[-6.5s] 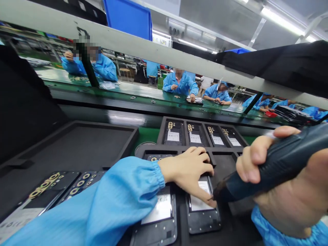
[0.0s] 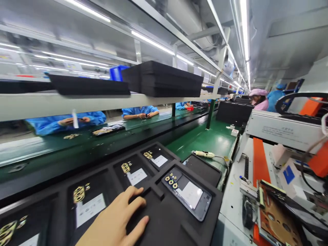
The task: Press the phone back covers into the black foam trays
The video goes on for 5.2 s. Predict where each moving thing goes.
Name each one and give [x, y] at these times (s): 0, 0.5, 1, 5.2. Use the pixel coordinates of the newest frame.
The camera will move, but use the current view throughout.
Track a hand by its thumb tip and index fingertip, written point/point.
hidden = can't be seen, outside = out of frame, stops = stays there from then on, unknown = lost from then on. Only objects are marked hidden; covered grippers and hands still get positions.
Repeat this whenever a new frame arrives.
phone back cover with gold camera rings: hidden hidden [158, 243] outside
left hand: [144, 215]/[146, 208] [128, 208]/[136, 186] outside/[162, 213] [86, 206]/[144, 198]

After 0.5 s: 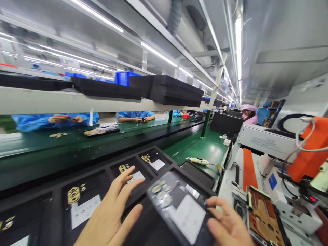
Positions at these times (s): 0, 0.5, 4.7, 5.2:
phone back cover with gold camera rings: hidden [160, 239] outside outside
left hand: [137, 201]/[143, 182] outside/[164, 210] [109, 192]/[148, 195] [107, 188]/[147, 197]

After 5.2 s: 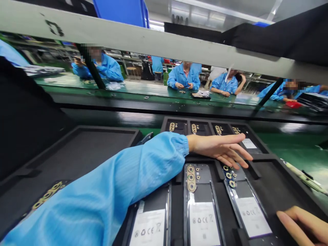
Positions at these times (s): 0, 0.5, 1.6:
left hand: [247, 134]/[252, 162] [229, 131]/[223, 131] [210, 130]/[203, 126]

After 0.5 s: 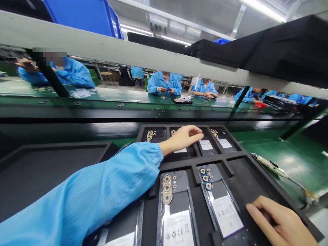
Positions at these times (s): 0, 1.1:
left hand: [204, 136]/[200, 135] [189, 136]/[184, 131]
right hand: [247, 208]/[255, 224] [247, 200]/[253, 216]

